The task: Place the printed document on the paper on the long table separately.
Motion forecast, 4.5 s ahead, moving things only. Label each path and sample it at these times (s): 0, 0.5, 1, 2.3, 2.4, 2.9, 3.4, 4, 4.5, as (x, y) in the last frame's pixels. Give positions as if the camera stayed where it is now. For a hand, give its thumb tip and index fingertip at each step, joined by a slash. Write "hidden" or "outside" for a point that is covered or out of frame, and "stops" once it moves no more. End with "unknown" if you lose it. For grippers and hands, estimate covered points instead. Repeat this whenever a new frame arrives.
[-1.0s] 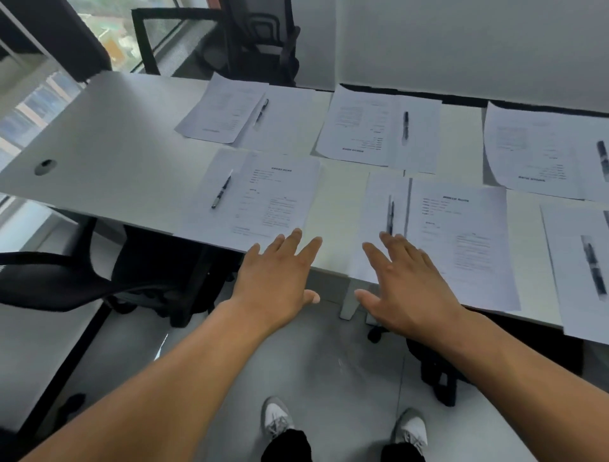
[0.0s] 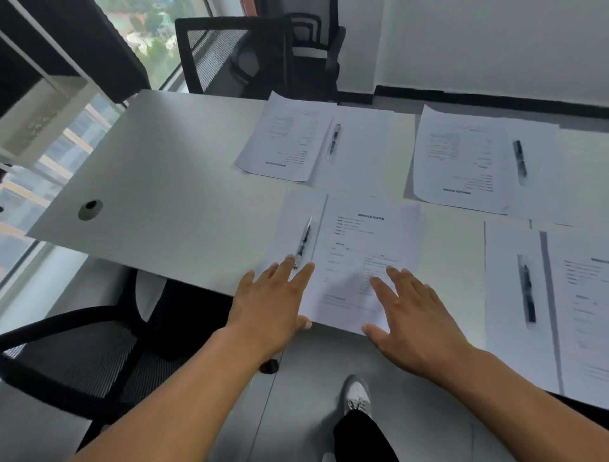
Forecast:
left hand: (313, 312)/(312, 251) (293, 295)/(301, 242) (275, 292)/(299, 245) (277, 299)/(303, 253) (277, 298)/(303, 252) (275, 293)/(302, 247) (271, 297)/(299, 251) stops
right hand: (364, 320)/(375, 270) (348, 302)/(360, 263) (332, 295)/(354, 261) (332, 304)/(356, 267) (334, 305)/(357, 267) (339, 299)/(362, 261) (336, 306)/(360, 268) stops

